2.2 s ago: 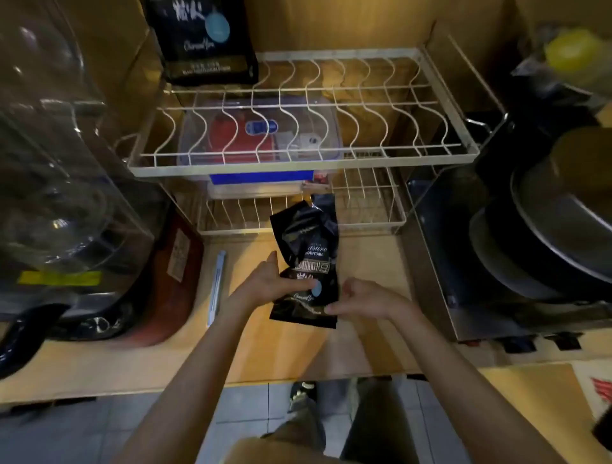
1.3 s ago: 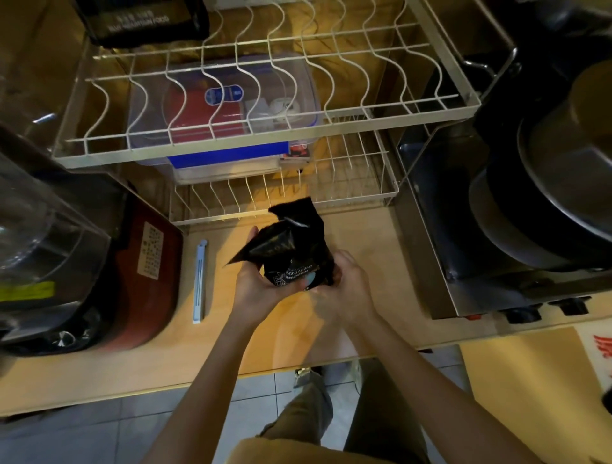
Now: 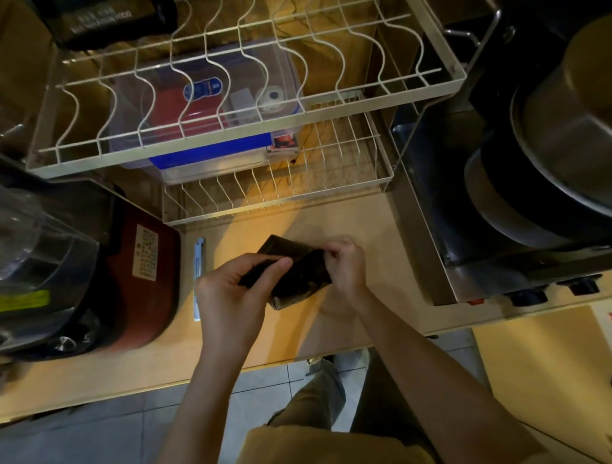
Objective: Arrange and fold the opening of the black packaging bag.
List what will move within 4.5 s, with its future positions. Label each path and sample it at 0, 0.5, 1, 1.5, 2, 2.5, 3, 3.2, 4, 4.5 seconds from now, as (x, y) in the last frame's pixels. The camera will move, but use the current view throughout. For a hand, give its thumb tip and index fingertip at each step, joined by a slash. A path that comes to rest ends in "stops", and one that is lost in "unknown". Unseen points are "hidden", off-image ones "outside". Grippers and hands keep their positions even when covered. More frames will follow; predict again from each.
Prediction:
black coffee bean bag: (295, 273) (288, 265) (303, 263) (292, 252) (295, 236) (286, 225) (293, 213) (297, 219) (299, 233) (291, 233)
left hand: (290, 260)/(287, 255) (272, 218)/(273, 221) (301, 219)/(301, 224) (298, 245)/(288, 186) (276, 290)/(266, 286) (272, 280)/(260, 279) (272, 276)/(266, 273) (270, 280)/(264, 276) (270, 284)/(258, 280) (272, 302)/(272, 299)
right hand: (329, 253)/(320, 250) (343, 273)/(333, 262) (333, 286)/(335, 284) (318, 297)/(310, 235) (319, 287)/(313, 237) (316, 247)/(324, 246) (281, 238)/(277, 235) (283, 232)/(283, 231) (265, 217)/(270, 215) (266, 221)/(277, 225)

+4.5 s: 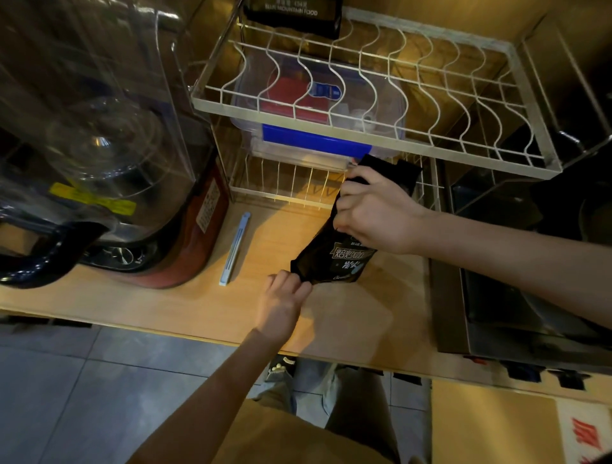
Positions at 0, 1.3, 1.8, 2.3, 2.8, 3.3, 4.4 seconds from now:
black coffee bean bag: (350, 239) (353, 247) (357, 249) (358, 260) (359, 261) (351, 265) (357, 261)
left hand: (302, 293)/(304, 290) (326, 297)/(309, 289) (335, 280)/(312, 257) (343, 283)/(329, 261) (337, 276)/(323, 265) (337, 251)/(339, 237) (307, 291)/(308, 291)
right hand: (341, 220)/(346, 228) (360, 216)/(362, 228) (356, 228)/(364, 233) (349, 235)/(346, 228) (355, 228)/(353, 230) (343, 235)/(346, 234) (363, 229)/(357, 226)

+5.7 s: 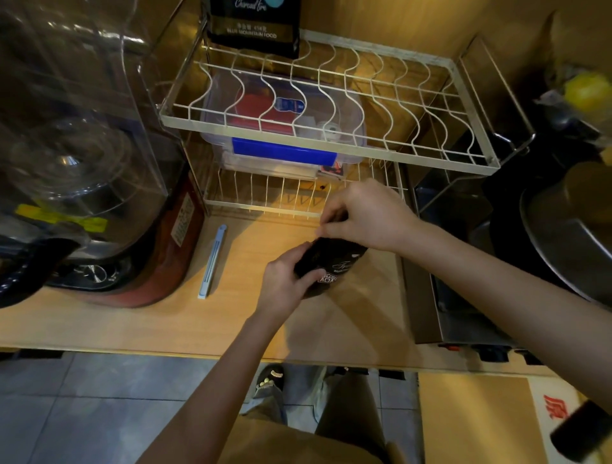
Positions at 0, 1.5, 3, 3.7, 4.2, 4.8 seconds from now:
black coffee bean bag: (335, 255) (330, 248) (301, 241) (318, 245) (319, 255) (320, 267)
left hand: (323, 268)/(313, 237) (317, 228)/(322, 232) (284, 217)/(266, 196) (297, 220)/(303, 210) (305, 246)/(305, 222) (304, 242)/(306, 229)
right hand: (314, 230)/(316, 223) (334, 267)/(347, 238) (369, 228)/(362, 226) (342, 224)/(337, 226) (343, 248)/(346, 217) (350, 248)/(347, 235)

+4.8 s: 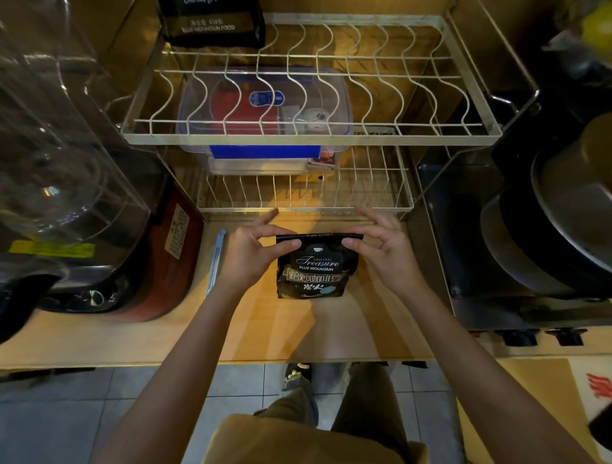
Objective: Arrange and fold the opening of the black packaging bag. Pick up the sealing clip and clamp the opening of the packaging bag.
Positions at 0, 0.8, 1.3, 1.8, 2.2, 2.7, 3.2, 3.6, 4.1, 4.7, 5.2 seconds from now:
light blue sealing clip: (215, 263) (215, 263) (212, 265) (229, 239) (261, 237) (274, 231) (252, 196) (287, 231) (306, 232) (318, 237) (336, 241)
left hand: (296, 242)/(296, 228) (234, 252)/(230, 247) (200, 311)/(201, 287) (228, 281)/(232, 269) (236, 263)/(246, 248) (243, 236)/(244, 222) (224, 218)/(236, 212) (257, 235)/(263, 226) (282, 233)/(286, 226) (281, 239)/(288, 235) (330, 244)/(333, 227)
right hand: (346, 242)/(341, 228) (339, 233)/(337, 222) (332, 231)/(328, 228) (333, 232)/(329, 228) (332, 235)/(328, 230) (334, 236)/(331, 231) (332, 236)/(331, 232) (333, 236)/(330, 231) (330, 235)/(332, 227) (336, 251)/(340, 228) (336, 255)/(341, 232)

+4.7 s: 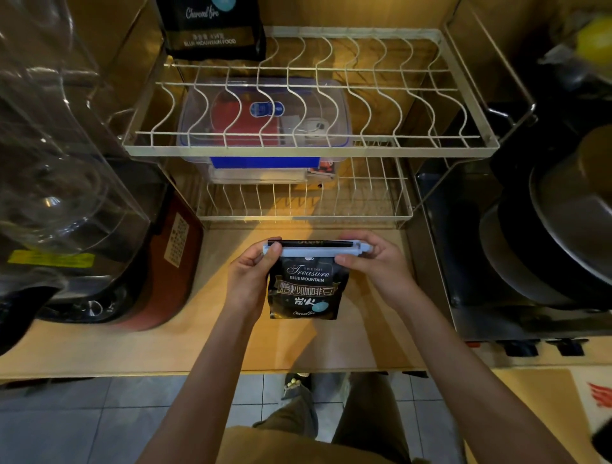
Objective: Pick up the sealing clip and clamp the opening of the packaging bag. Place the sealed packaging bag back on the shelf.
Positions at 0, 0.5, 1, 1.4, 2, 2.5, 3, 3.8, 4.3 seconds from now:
black coffee bean bag: (308, 281) (310, 286) (312, 287) (312, 288) (316, 290) (307, 285) (319, 248) outside outside
light blue sealing clip: (318, 249) (330, 251) (332, 251) (332, 251) (327, 253) (314, 254) (333, 192) outside outside
left hand: (280, 248)/(288, 245) (329, 254)/(332, 236) (327, 251)/(332, 234) (327, 251)/(334, 236) (330, 255)/(328, 243) (293, 325)/(290, 269) (293, 275)/(293, 247) outside outside
right hand: (335, 261)/(339, 237) (335, 265)/(340, 242) (352, 257)/(345, 232) (352, 255)/(350, 241) (341, 277)/(350, 239) (320, 318)/(322, 279) (343, 286)/(344, 242) outside outside

